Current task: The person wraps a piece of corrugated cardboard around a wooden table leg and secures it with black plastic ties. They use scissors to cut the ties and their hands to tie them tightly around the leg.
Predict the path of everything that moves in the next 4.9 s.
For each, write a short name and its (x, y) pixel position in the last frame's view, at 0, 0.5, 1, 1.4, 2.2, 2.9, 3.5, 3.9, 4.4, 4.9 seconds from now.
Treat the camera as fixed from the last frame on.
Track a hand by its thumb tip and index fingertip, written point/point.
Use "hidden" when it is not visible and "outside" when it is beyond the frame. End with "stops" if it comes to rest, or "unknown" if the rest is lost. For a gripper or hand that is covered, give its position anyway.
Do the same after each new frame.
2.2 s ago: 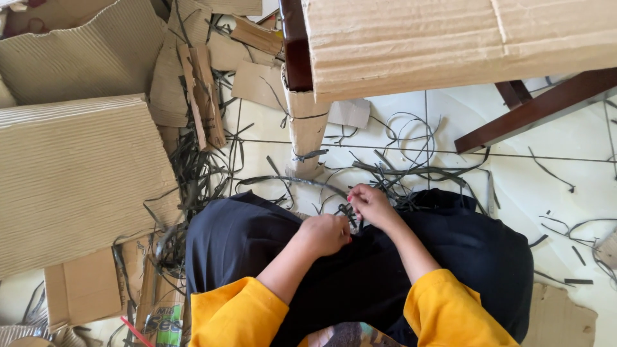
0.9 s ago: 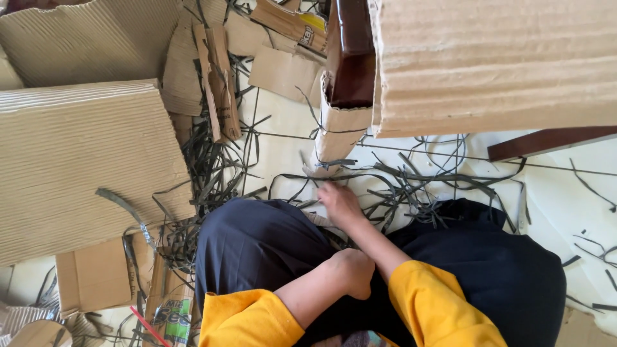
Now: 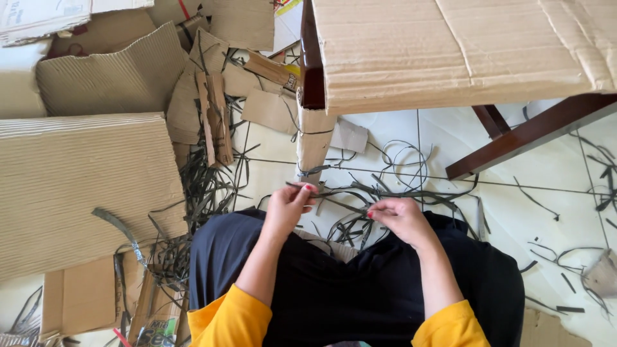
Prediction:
thin black plastic tie: (339, 198) (335, 168) (316, 168) (305, 172) (307, 195) (311, 191) (323, 195) (323, 205) (319, 198) (309, 192)
left hand: (309, 188)/(315, 189) (282, 171)/(284, 166) (291, 173)/(299, 156) (292, 176)/(297, 177) (296, 198)/(297, 198) (296, 207)/(296, 204) (322, 210)/(323, 214) (318, 197)/(321, 199) (312, 183)/(310, 190) (308, 195)/(304, 192)
right hand: (371, 213)/(369, 208) (390, 171)/(391, 166) (343, 167)/(341, 163) (342, 170)/(342, 176) (307, 193)/(321, 195) (295, 184)/(317, 183) (326, 207)/(327, 197) (327, 209)/(324, 210) (325, 208)/(319, 205) (308, 196)/(311, 186)

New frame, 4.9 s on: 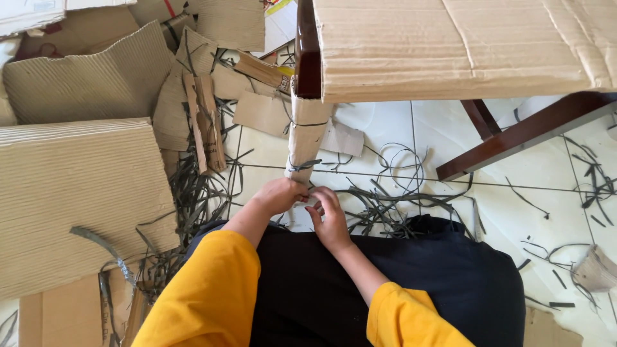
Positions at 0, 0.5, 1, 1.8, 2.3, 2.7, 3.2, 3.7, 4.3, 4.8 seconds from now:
left hand: (306, 201)/(303, 199) (305, 200)/(306, 196) (312, 199)/(311, 197) (308, 193)/(310, 189) (308, 189)/(311, 191) (307, 188)/(311, 190) (305, 189)/(311, 189) (303, 202)/(302, 205) (289, 191)/(286, 194) (283, 194)/(282, 192)
right hand: (308, 204)/(312, 194) (305, 195)/(306, 184) (317, 192)/(316, 183) (301, 202)/(307, 199) (303, 199)/(303, 197) (302, 199)/(298, 199) (304, 197)/(300, 198) (305, 197)/(301, 198) (304, 204)/(305, 200) (323, 189)/(320, 188)

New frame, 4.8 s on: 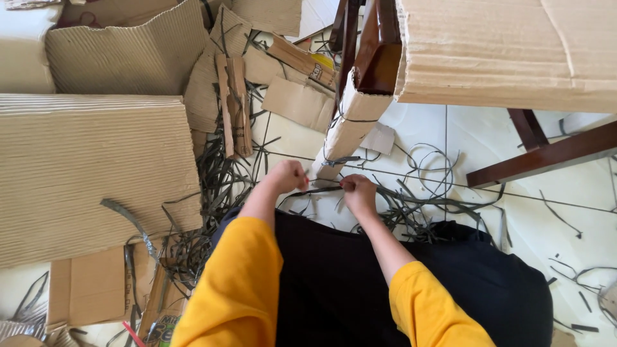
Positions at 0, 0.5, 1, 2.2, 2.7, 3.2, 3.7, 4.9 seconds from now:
thin black plastic tie: (325, 180) (329, 184) (340, 182) (336, 178) (338, 180) (339, 180) (336, 191) (329, 182)
left hand: (305, 184)/(303, 182) (316, 204)/(312, 202) (348, 206)/(343, 205) (321, 182)/(329, 185) (320, 184)/(323, 191) (327, 181)/(330, 189) (325, 179)/(326, 190) (328, 184)/(325, 184)
right hand: (345, 183)/(341, 181) (343, 184)/(339, 183) (348, 188)/(344, 182) (341, 180)/(339, 178) (342, 183)/(340, 182) (342, 185)/(339, 184) (339, 198)/(336, 199) (333, 184)/(333, 184)

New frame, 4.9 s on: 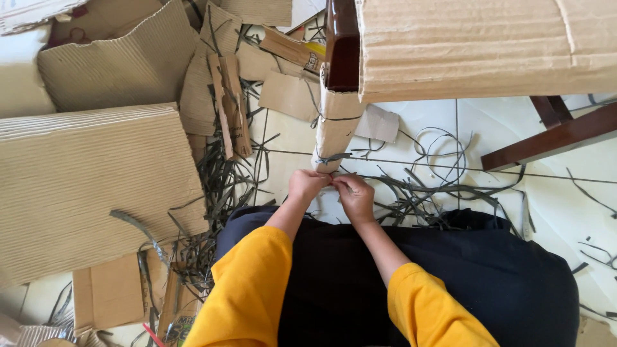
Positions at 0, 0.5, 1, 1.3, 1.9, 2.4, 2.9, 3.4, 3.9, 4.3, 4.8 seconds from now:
left hand: (332, 177)/(328, 177) (331, 179)/(325, 179) (325, 181)/(312, 174) (327, 185)/(309, 178) (324, 182)/(305, 171) (317, 182)/(299, 170) (394, 286)/(386, 257) (387, 279)/(387, 263) (389, 275)/(380, 258) (388, 241)/(384, 216) (369, 251)/(367, 254)
right hand: (334, 178)/(333, 178) (335, 180)/(329, 180) (331, 182)/(326, 183) (332, 184)/(329, 182) (343, 182)/(340, 179) (366, 186)/(368, 174) (438, 215)/(435, 208) (391, 212)/(399, 226) (404, 208)/(404, 208) (389, 229)/(385, 225) (429, 194)/(426, 187)

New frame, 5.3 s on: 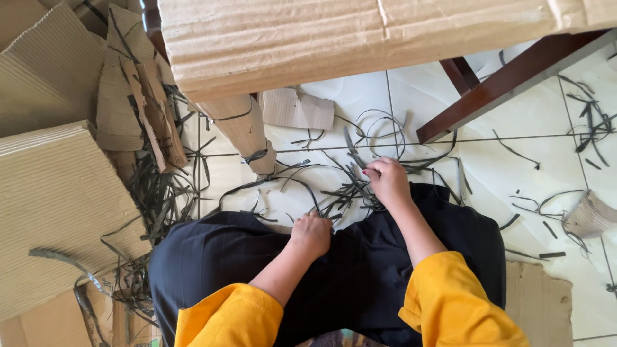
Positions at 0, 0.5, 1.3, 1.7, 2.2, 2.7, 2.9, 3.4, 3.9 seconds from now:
wide black plastic tie: (357, 158) (335, 180) (334, 184) (325, 182) (331, 198) (288, 186) (321, 198) (352, 177) (331, 182)
left hand: (325, 230)/(327, 230) (345, 207)/(341, 195) (328, 211)/(327, 207) (297, 184)/(298, 183) (312, 210)/(310, 208) (287, 173)/(290, 188) (315, 189)/(313, 200) (317, 214)/(312, 218) (273, 194)/(250, 178)
right hand: (365, 172)/(366, 168) (349, 202)/(346, 198) (335, 205)/(336, 200) (346, 192)/(342, 189) (359, 177)/(356, 174) (354, 193)/(361, 211) (334, 208)/(347, 186) (351, 167)/(340, 175) (326, 185)/(317, 189)

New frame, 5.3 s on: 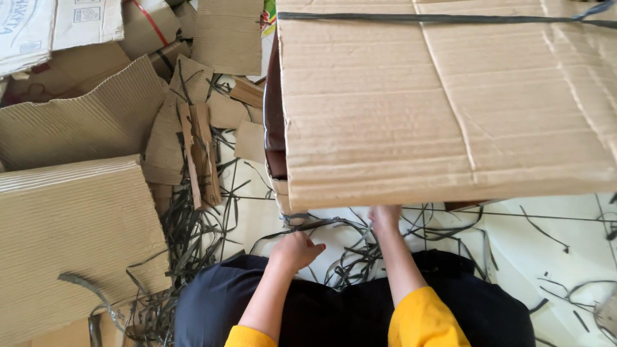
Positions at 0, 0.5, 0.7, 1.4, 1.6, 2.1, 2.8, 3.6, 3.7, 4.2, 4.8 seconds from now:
wide black plastic tie: hidden (491, 243) (543, 283) hidden hidden hidden hidden hidden hidden hidden hidden
small corrugated cardboard piece: hidden (408, 202) (427, 241) (350, 254) (363, 261) (353, 247) (344, 206) (245, 216) (259, 235) outside (515, 254)
left hand: (323, 246)/(313, 250) (346, 248)/(351, 241) (365, 276)/(357, 251) (336, 279)/(331, 279) (339, 294)/(336, 286) (298, 271)/(295, 265) (299, 221)/(284, 202) (245, 207)/(215, 192) (244, 206)/(218, 191) (288, 229)/(249, 210) (388, 261)/(398, 236)
right hand: (376, 197)/(374, 202) (477, 232)/(482, 233) (505, 264)/(509, 265) (332, 300)/(387, 257) (319, 285)/(372, 233) (315, 253)/(351, 214) (312, 210)/(328, 216) (242, 222)/(247, 223) (243, 236)/(255, 233) (479, 308)/(498, 295) (461, 241)/(485, 245)

